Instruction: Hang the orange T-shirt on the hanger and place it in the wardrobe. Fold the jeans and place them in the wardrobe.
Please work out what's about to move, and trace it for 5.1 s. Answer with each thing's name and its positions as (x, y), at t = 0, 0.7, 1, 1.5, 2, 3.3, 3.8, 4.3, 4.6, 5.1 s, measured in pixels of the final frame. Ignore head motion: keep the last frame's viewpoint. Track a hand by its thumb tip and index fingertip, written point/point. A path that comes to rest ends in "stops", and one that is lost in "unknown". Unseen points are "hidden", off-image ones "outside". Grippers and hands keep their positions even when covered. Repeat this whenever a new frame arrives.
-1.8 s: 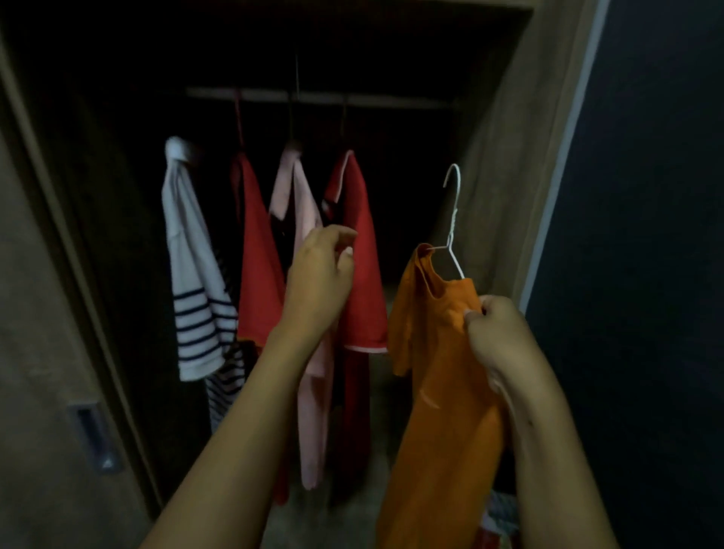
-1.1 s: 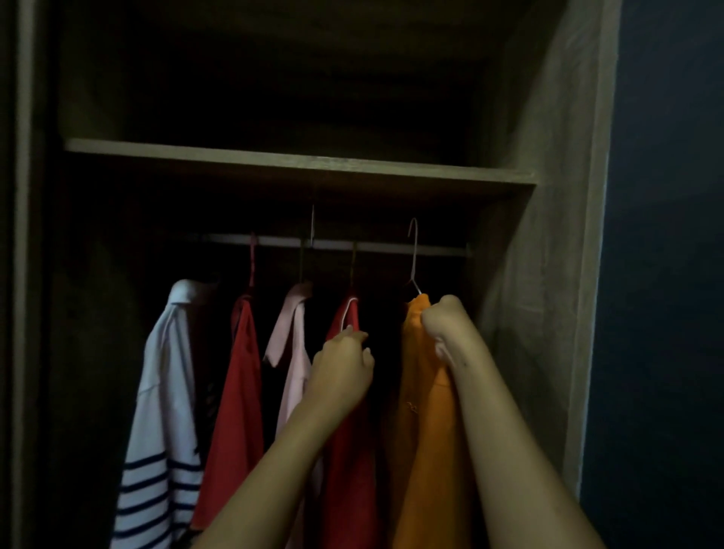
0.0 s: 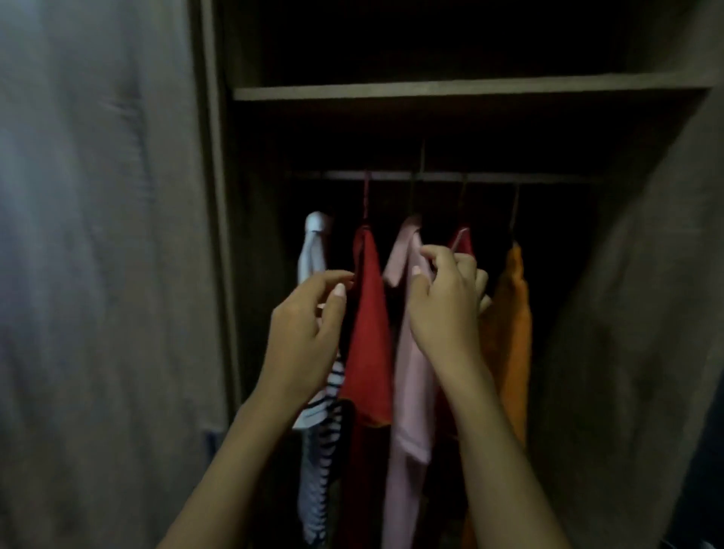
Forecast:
blue jeans: (328, 453) (328, 453) (328, 453) outside outside hidden hidden outside outside outside
left hand: (334, 290)/(348, 277) outside outside outside outside outside unknown
right hand: (415, 271)/(419, 247) outside outside outside unknown

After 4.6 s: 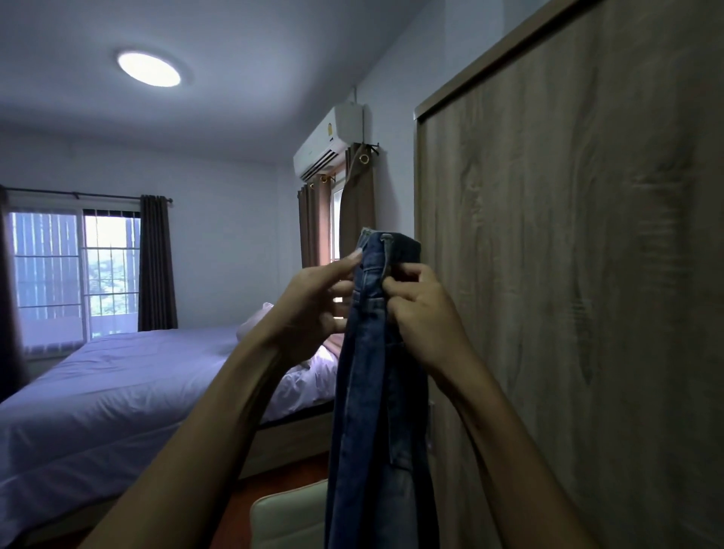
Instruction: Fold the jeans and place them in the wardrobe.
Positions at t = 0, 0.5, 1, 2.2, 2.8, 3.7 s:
blue jeans: (379, 408) (396, 410) (384, 405) (366, 363) (372, 404) outside
left hand: (367, 262)/(379, 283) (357, 257)/(368, 273) (337, 208)/(337, 225) (335, 266)/(299, 297) (320, 359)/(320, 377) (356, 454)/(329, 482)
right hand: (383, 286)/(374, 276) (444, 289)/(458, 253) (406, 240)/(410, 227) (408, 169)/(409, 151) (398, 197)/(403, 184) (418, 439)/(416, 446)

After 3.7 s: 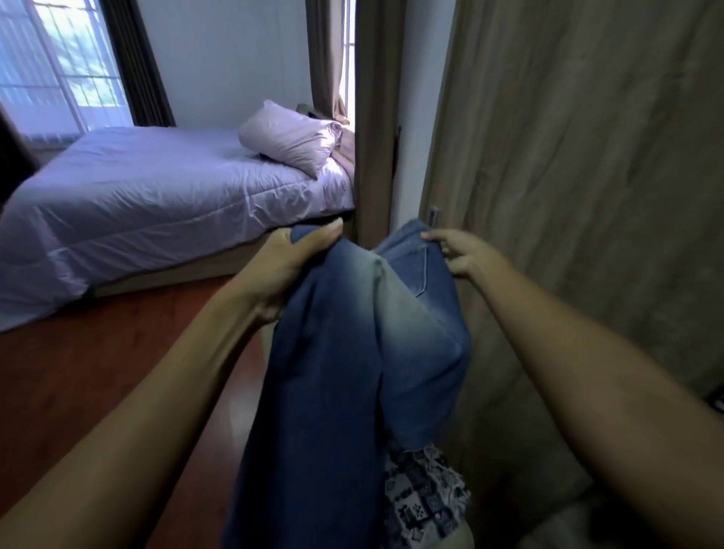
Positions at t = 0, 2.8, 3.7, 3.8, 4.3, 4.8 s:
blue jeans: (345, 368) (332, 420) (341, 395) (352, 396) (346, 404) (350, 407)
left hand: (350, 224)/(319, 246) (279, 293)/(272, 302) (290, 290)/(293, 286) (297, 294)/(294, 298) (285, 344)/(285, 317) (299, 342)/(307, 314)
right hand: (420, 238)/(416, 243) (408, 319)/(392, 321) (414, 306)/(422, 275) (420, 297)/(424, 282) (404, 351)/(401, 312) (407, 337)/(412, 303)

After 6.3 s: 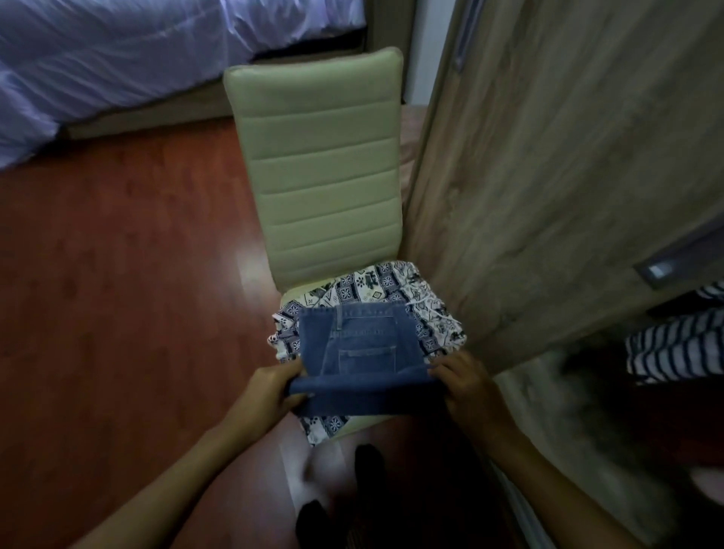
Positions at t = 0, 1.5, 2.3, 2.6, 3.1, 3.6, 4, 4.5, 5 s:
blue jeans: (362, 364) (366, 355) (378, 361) (423, 385) (604, 499) (566, 480) (548, 448) (538, 441) (538, 438)
left hand: (306, 394)/(301, 390) (340, 344)/(323, 346) (351, 332)/(344, 334) (399, 345)/(396, 339) (593, 423)/(581, 409) (559, 434)/(555, 409) (548, 405)/(556, 385) (525, 418)/(534, 402) (519, 423)/(524, 405)
right hand: (451, 387)/(435, 375) (395, 344)/(401, 341) (409, 357)/(413, 356) (466, 387)/(467, 384) (643, 517)/(633, 513) (600, 497)/(600, 500) (583, 465)/(581, 470) (556, 447)/(582, 450) (541, 447)/(563, 447)

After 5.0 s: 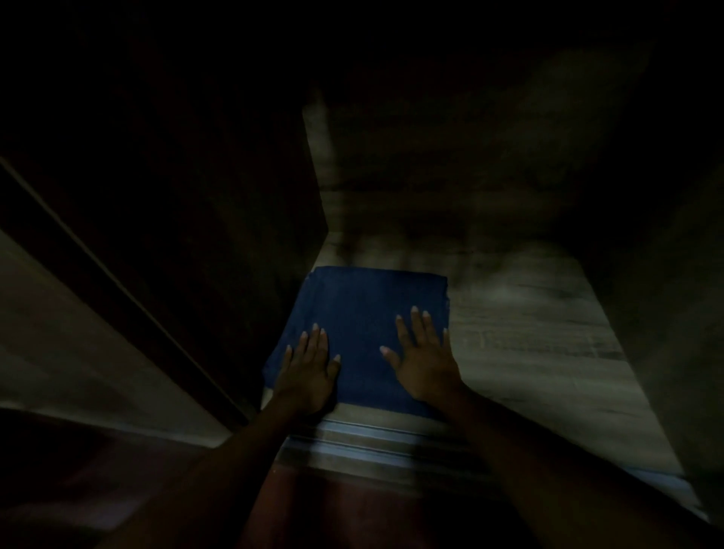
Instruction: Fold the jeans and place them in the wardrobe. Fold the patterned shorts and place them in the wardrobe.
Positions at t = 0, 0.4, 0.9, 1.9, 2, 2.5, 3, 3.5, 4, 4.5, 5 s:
left hand: (336, 353)/(319, 327) (325, 354)/(311, 327) (331, 359)/(317, 334) outside outside outside outside unknown
right hand: (385, 345)/(403, 312) (374, 341)/(390, 310) (380, 351)/(392, 336) outside outside outside/(10, 339) outside unknown

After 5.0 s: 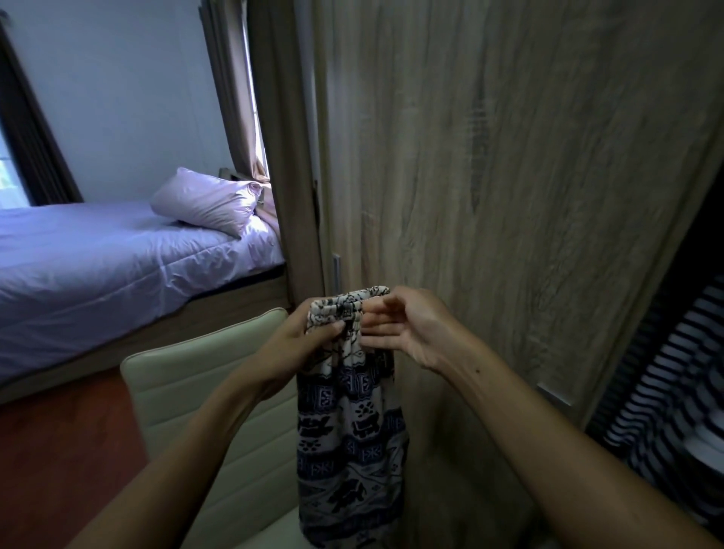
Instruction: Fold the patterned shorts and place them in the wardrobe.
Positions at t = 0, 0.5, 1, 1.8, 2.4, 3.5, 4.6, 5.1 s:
elephant-patterned shorts: (351, 421) (325, 419) (295, 449) (302, 515) outside outside outside outside
left hand: (343, 327)/(346, 307) (319, 326)/(326, 300) (283, 384)/(286, 357) outside outside outside outside outside
right hand: (384, 303)/(365, 313) (351, 343)/(367, 285) (324, 370)/(324, 347) outside outside outside outside outside

